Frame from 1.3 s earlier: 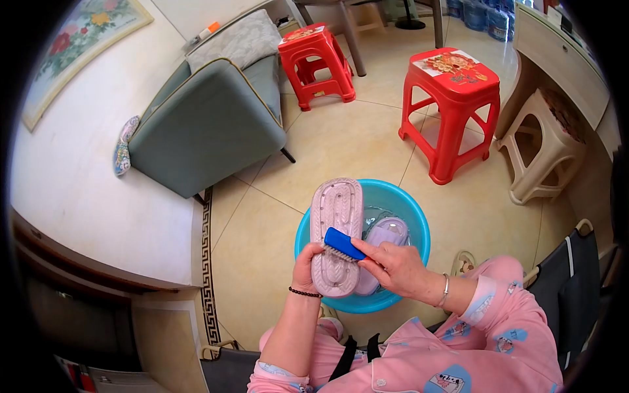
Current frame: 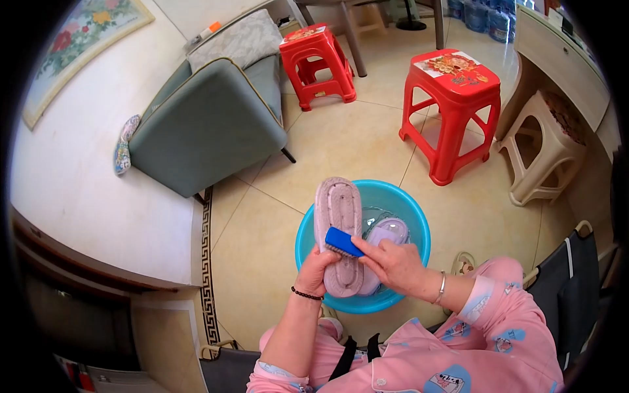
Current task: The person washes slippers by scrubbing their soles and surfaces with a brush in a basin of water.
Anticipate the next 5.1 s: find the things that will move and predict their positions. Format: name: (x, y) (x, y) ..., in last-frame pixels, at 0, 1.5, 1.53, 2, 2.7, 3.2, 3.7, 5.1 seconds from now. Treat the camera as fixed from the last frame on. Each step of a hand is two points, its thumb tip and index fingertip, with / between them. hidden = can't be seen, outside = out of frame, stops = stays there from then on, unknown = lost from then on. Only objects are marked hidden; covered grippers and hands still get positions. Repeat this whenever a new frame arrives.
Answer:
lilac slipper: (339, 237) (349, 245) (349, 245) (352, 245) (354, 245) (349, 244) (343, 242) (336, 240)
blue scrub brush with red handle: (349, 246) (371, 201) (370, 203) (374, 197) (373, 202) (362, 214) (357, 224) (358, 226)
left hand: (337, 257)/(343, 234) (356, 267)/(355, 242) (355, 267)/(354, 242) (357, 267)/(357, 244) (350, 266)/(356, 241) (338, 263)/(349, 234) (334, 259)/(346, 232) (325, 253)/(339, 231)
right hand: (362, 263)/(355, 241) (381, 220)/(379, 196) (380, 224)/(377, 200) (382, 216)/(380, 194) (382, 217)/(379, 200) (371, 234)/(368, 213) (369, 242)/(365, 220) (371, 244)/(365, 224)

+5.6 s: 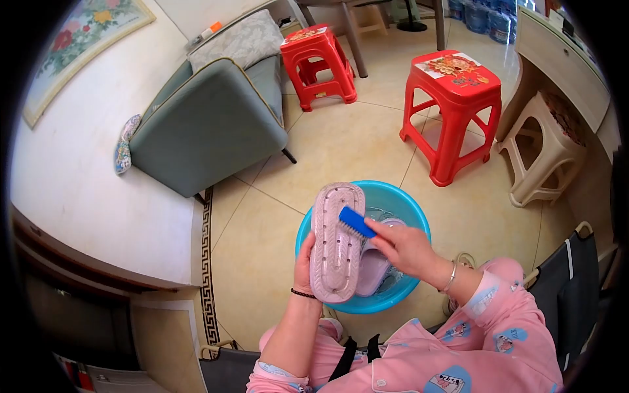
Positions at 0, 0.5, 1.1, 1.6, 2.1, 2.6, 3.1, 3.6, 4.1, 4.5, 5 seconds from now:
lilac slipper: (337, 242) (348, 246) (351, 248) (336, 243) (339, 252) (342, 250) (343, 249) (329, 247) (325, 242) (337, 246) (339, 246)
blue scrub brush with red handle: (360, 225) (364, 214) (363, 214) (346, 256) (353, 240) (361, 220) (361, 221) (353, 240) (346, 252) (364, 215) (366, 212)
left hand: (312, 235)/(337, 224) (321, 232)/(349, 226) (323, 232)/(349, 228) (307, 230)/(333, 220) (320, 233)/(345, 230) (328, 240)/(349, 231) (328, 239)/(352, 231) (311, 236)/(332, 224) (308, 236)/(327, 224) (326, 246)/(349, 235) (324, 242)/(349, 231)
right hand: (374, 242)/(368, 222) (375, 232)/(372, 210) (373, 235)/(368, 212) (362, 269)/(351, 247) (366, 253)/(361, 229) (371, 235)/(366, 216) (371, 239)/(367, 219) (364, 256)/(359, 236) (360, 267)/(352, 246) (376, 233)/(374, 211) (376, 229)/(374, 208)

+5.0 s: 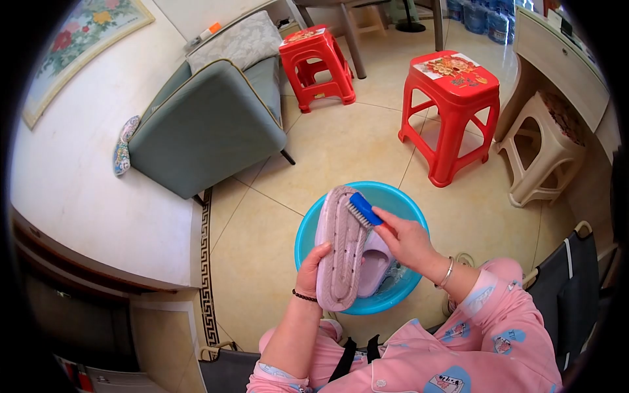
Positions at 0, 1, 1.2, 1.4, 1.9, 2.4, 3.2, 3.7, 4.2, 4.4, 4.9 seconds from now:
lilac slipper: (340, 248) (323, 243) (333, 244) (336, 247) (338, 248) (334, 245) (324, 244) (333, 247) (333, 246) (335, 248) (341, 251)
blue scrub brush with red handle: (367, 213) (351, 251) (358, 231) (360, 226) (364, 223) (359, 227) (356, 242) (357, 236) (355, 242) stops
left hand: (326, 243)/(349, 233) (307, 240)/(326, 225) (315, 240)/(337, 227) (321, 240)/(343, 228) (323, 242)/(345, 229) (317, 241)/(339, 227) (307, 240)/(326, 225) (315, 242)/(336, 227) (315, 243)/(337, 228) (314, 243)/(338, 229) (320, 242)/(348, 232)
right hand: (377, 230)/(375, 209) (365, 266)/(357, 245) (369, 247)/(365, 225) (371, 243)/(366, 222) (373, 239)/(369, 219) (370, 245)/(365, 225) (370, 256)/(363, 237) (370, 251)/(363, 231) (369, 258)/(360, 238) stops

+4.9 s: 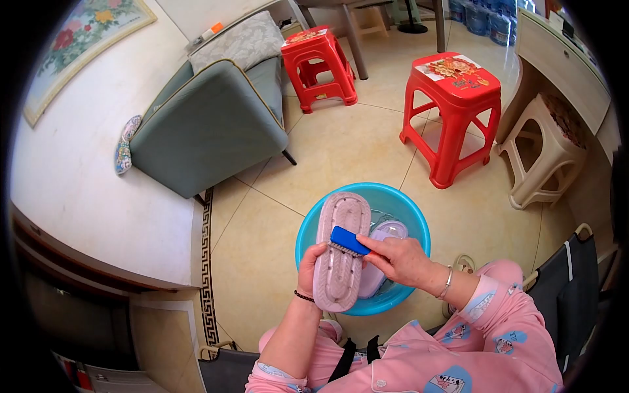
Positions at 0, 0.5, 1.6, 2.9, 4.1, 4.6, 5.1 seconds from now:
blue scrub brush with red handle: (353, 244) (354, 243) (354, 240) (362, 223) (364, 218) (359, 228) (352, 241)
right hand: (367, 260)/(359, 239) (367, 259)/(359, 238) (368, 257)/(361, 237) (374, 241)/(370, 218) (372, 238)/(370, 215) (369, 245)/(366, 222) (364, 259)/(357, 237)

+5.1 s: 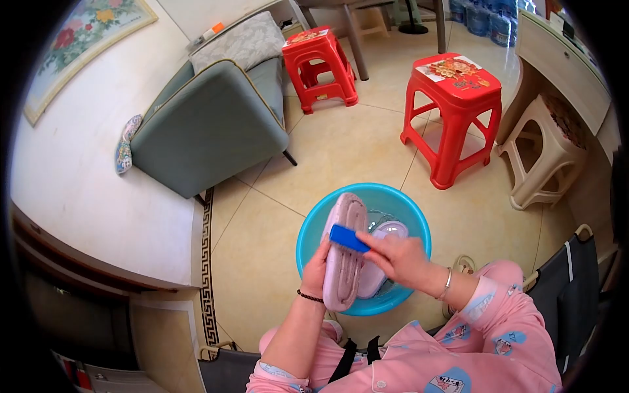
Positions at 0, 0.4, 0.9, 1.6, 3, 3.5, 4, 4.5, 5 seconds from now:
lilac slipper: (343, 253) (336, 248) (344, 247) (342, 251) (329, 247) (338, 248) (342, 249) (339, 248) (343, 253)
blue scrub brush with red handle: (353, 241) (350, 253) (373, 205) (368, 214) (365, 220) (369, 213) (374, 204) (370, 211) (375, 202)
left hand: (322, 234)/(349, 231) (306, 234)/(338, 232) (339, 250)/(346, 230) (319, 244)/(350, 230) (324, 235)/(337, 238) (336, 237)/(343, 240) (344, 242)/(350, 245) (343, 242)/(348, 244) (332, 239)/(348, 240)
right hand: (365, 259)/(358, 236) (364, 271)/(354, 250) (380, 225)/(379, 202) (381, 232)/(377, 210) (375, 237)/(372, 215) (379, 233)/(376, 211) (384, 221)/(383, 201) (384, 229)/(380, 206) (384, 219)/(383, 200)

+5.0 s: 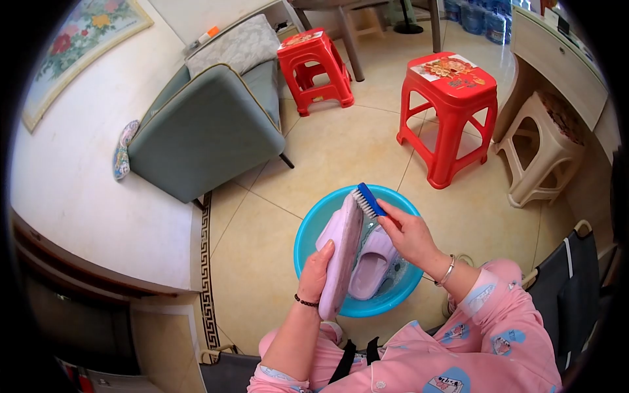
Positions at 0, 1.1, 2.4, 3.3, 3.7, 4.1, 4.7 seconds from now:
lilac slipper: (340, 255) (329, 249) (346, 252) (348, 242) (354, 259) (338, 241) (359, 227)
blue scrub brush with red handle: (371, 204) (354, 237) (369, 209) (373, 218) (361, 241) (357, 235) (353, 248)
left hand: (328, 242)/(345, 242) (313, 244)/(333, 231) (330, 252)/(349, 242) (342, 253)/(323, 228) (345, 257)/(341, 243) (320, 246)/(319, 240) (316, 241)/(334, 232)
right hand: (380, 221)/(379, 202) (367, 253)/(363, 234) (374, 226)/(377, 209) (375, 241)/(366, 225) (381, 252)/(361, 233) (369, 251)/(363, 227) (364, 262)/(361, 239)

